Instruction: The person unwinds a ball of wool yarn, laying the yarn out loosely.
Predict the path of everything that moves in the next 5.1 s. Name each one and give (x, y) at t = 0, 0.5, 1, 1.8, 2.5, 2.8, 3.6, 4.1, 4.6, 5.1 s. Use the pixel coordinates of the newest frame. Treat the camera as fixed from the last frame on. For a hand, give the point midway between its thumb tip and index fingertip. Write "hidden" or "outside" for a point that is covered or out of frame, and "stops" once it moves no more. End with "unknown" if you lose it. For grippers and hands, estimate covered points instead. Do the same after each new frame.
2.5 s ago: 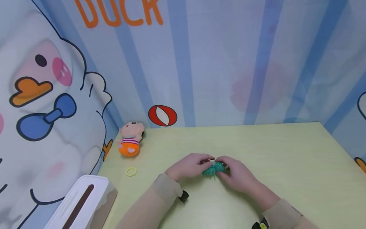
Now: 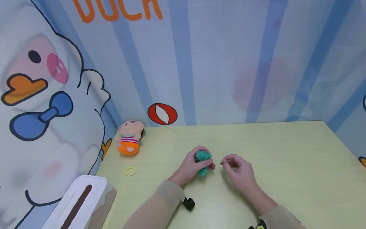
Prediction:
right hand: (220, 159) (222, 157) (227, 157) (237, 155) (244, 154) (246, 154) (258, 154) (265, 154) (264, 157) (241, 155)

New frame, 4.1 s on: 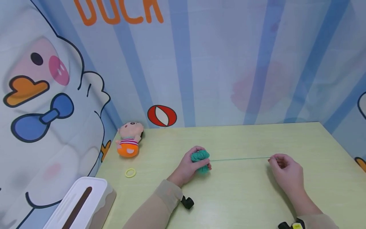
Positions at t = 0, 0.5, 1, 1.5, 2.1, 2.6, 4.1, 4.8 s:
right hand: (263, 155) (263, 158) (240, 155) (209, 161) (221, 160) (229, 159) (249, 154) (259, 153)

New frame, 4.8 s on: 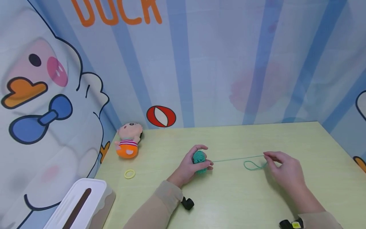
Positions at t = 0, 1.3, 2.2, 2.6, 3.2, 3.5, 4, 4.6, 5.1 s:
right hand: (258, 152) (262, 159) (212, 157) (224, 154) (246, 150) (256, 150) (267, 156) (218, 153) (216, 154)

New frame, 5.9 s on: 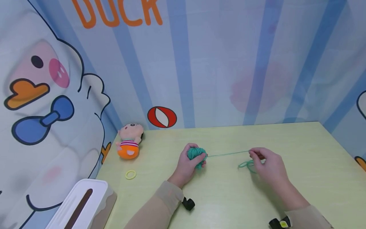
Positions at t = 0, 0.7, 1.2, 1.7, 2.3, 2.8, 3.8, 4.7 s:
right hand: (244, 150) (266, 150) (256, 154) (210, 156) (225, 152) (239, 149) (271, 151) (220, 149)

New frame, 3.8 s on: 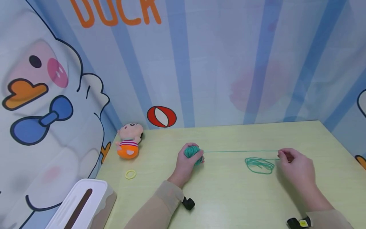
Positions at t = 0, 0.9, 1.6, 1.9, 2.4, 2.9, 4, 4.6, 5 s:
right hand: (271, 150) (220, 148) (220, 149) (232, 146) (257, 144) (269, 151) (207, 155) (228, 143) (248, 142)

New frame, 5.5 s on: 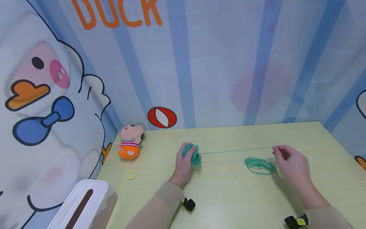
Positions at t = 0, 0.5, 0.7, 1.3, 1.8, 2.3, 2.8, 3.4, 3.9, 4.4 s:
left hand: (194, 144) (197, 144) (199, 144) (201, 145) (202, 147) (201, 145) (198, 148) (201, 149) stops
right hand: (265, 147) (256, 151) (234, 149) (209, 156) (229, 144) (249, 143) (265, 145) (265, 156) (221, 151) (210, 155)

